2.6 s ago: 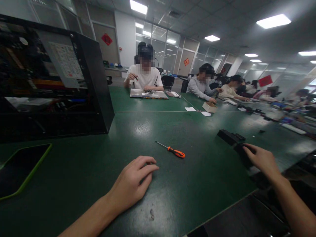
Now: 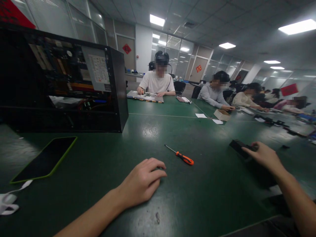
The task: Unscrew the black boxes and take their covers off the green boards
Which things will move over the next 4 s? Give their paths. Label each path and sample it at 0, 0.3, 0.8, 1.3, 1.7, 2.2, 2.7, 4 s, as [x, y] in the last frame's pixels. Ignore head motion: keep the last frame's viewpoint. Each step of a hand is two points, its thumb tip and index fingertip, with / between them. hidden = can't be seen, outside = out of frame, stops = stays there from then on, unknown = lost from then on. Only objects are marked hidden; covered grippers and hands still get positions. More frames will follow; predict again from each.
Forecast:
orange and black screwdriver: [180, 155] [180, 155] [180, 155] [180, 154] [190, 149] [189, 147] [175, 148] [168, 157]
black box with green board: [240, 149] [229, 143] [165, 169] [165, 170] [166, 170] [167, 170] [166, 173] [162, 177]
flat black box cover: [241, 146] [230, 139] [165, 166] [165, 166] [166, 167] [167, 167] [166, 170] [162, 174]
left hand: [158, 177]/[167, 178] [158, 171]/[167, 170] [163, 175]/[164, 160] [164, 172]/[166, 161] [168, 173]/[169, 162] [171, 174]/[172, 163] [170, 177]/[171, 165] [163, 181]/[166, 169]
right hand: [243, 147]/[250, 148] [229, 142]/[233, 141] [167, 172]/[166, 166] [184, 158]/[181, 156] [193, 142]/[194, 139] [194, 139]/[192, 137] [176, 149]/[172, 147] [170, 156]/[169, 158]

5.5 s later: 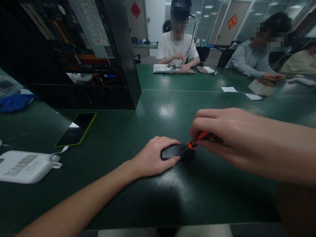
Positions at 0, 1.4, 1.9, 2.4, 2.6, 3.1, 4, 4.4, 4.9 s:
orange and black screwdriver: [195, 143] [204, 146] [215, 137] [210, 140] [207, 142] [204, 147] [201, 150] [199, 144] [196, 142]
black box with green board: [177, 154] [176, 156] [177, 156] [177, 162] [177, 165] [177, 167] [174, 165] [175, 148] [173, 141]
flat black box cover: [177, 151] [176, 152] [177, 153] [177, 159] [177, 163] [177, 164] [174, 161] [175, 144] [172, 137]
left hand: [179, 158]/[182, 145] [173, 161]/[180, 147] [187, 164]/[186, 147] [184, 172]/[187, 155] [187, 180]/[188, 158] [186, 183]/[188, 160] [174, 176]/[180, 157] [176, 153]/[177, 140] [174, 146]/[171, 133]
right hand: [203, 141]/[201, 145] [208, 151]/[202, 150] [216, 140]/[210, 139] [213, 144]/[204, 142] [210, 145]/[202, 144] [208, 150]/[199, 148] [201, 158]/[193, 155] [199, 151]/[194, 148] [191, 148]/[196, 150]

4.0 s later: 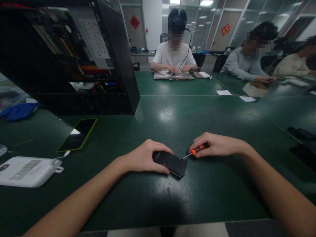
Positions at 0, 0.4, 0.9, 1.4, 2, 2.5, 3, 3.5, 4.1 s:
orange and black screwdriver: [196, 151] [193, 144] [188, 141] [189, 139] [189, 138] [180, 141] [180, 140] [196, 126] [175, 157]
black box with green board: [170, 166] [171, 150] [169, 143] [167, 143] [167, 142] [167, 141] [166, 141] [173, 152] [170, 152]
flat black box cover: [170, 162] [171, 146] [169, 140] [168, 140] [168, 141] [168, 140] [167, 141] [173, 149] [160, 138]
left hand: [171, 176]/[176, 158] [172, 155]/[173, 142] [170, 149]/[168, 136] [169, 148]/[167, 137] [169, 148]/[167, 136] [170, 148]/[167, 136] [169, 148]/[166, 135] [173, 155]/[174, 143] [157, 134]/[158, 136]
right hand: [196, 158]/[189, 157] [194, 152]/[189, 149] [186, 150]/[191, 151] [191, 148]/[197, 148] [192, 148]/[199, 148] [183, 154]/[187, 154] [183, 153]/[188, 154] [197, 133]/[203, 135] [183, 154]/[178, 135]

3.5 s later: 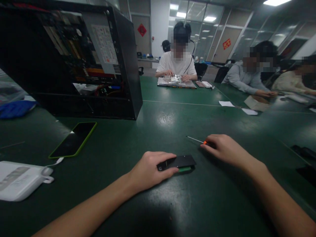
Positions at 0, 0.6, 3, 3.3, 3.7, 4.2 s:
orange and black screwdriver: [206, 142] [190, 185] [190, 185] [190, 185] [190, 185] [167, 165]
black box with green board: [179, 169] [175, 166] [284, 149] stops
flat black box cover: [177, 162] [163, 148] [160, 144] [178, 138] [176, 149] [273, 126]
left hand: [176, 170]/[178, 156] [160, 144]/[160, 146] unknown
right hand: [202, 145]/[207, 148] [187, 169]/[183, 147] [163, 141]/[161, 141] [181, 135]/[178, 135] [179, 135]/[165, 141] [267, 127]/[261, 124]

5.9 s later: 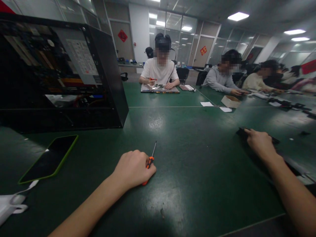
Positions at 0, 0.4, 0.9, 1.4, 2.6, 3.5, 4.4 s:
orange and black screwdriver: [151, 162] [149, 159] [152, 153] [155, 154] [156, 157] [193, 153] [178, 159]
flat black box cover: [245, 132] [250, 134] [255, 135] stops
black box with cover: [287, 165] [287, 165] [287, 165] [283, 164] [165, 166] [170, 163] [170, 164]
left hand: [152, 163]/[143, 172] [154, 159]/[146, 167] [153, 153]/[152, 155] [156, 152]/[156, 150] [165, 156]/[167, 151] [168, 167]/[173, 155] [168, 167]/[174, 155]
right hand: [250, 135]/[245, 130] [253, 135]/[251, 132] [280, 147]/[290, 151] [276, 158]/[288, 161] [171, 160]/[169, 151] [202, 140]/[200, 141] [178, 145]/[181, 142]

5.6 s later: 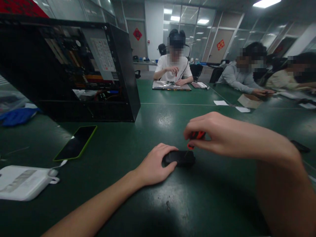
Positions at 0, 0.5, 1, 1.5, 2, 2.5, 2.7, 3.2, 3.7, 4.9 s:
orange and black screwdriver: [192, 144] [196, 136] [193, 137] [196, 139] [219, 148] [214, 150] [212, 150] [210, 153] [207, 149] [217, 159]
black box with cover: [179, 159] [177, 159] [178, 159] [178, 160] [180, 161] [180, 161] [179, 161] [176, 163] [174, 165] [177, 166]
left hand: [175, 163]/[180, 152] [174, 164]/[179, 153] [174, 164]/[179, 153] [174, 164]/[179, 152] [189, 175]/[190, 155] [188, 169]/[188, 156] [187, 170]/[187, 156] [185, 167]/[184, 156] [186, 174]/[180, 156] [186, 175]/[185, 160]
right hand: [192, 144]/[193, 146] [197, 135]/[195, 138] [194, 137]/[184, 135] [195, 140]/[193, 140] [218, 144]/[217, 149] [214, 147]/[212, 151] [210, 146]/[211, 153] [210, 145]/[214, 147] [211, 139]/[219, 153] [223, 162]/[213, 158]

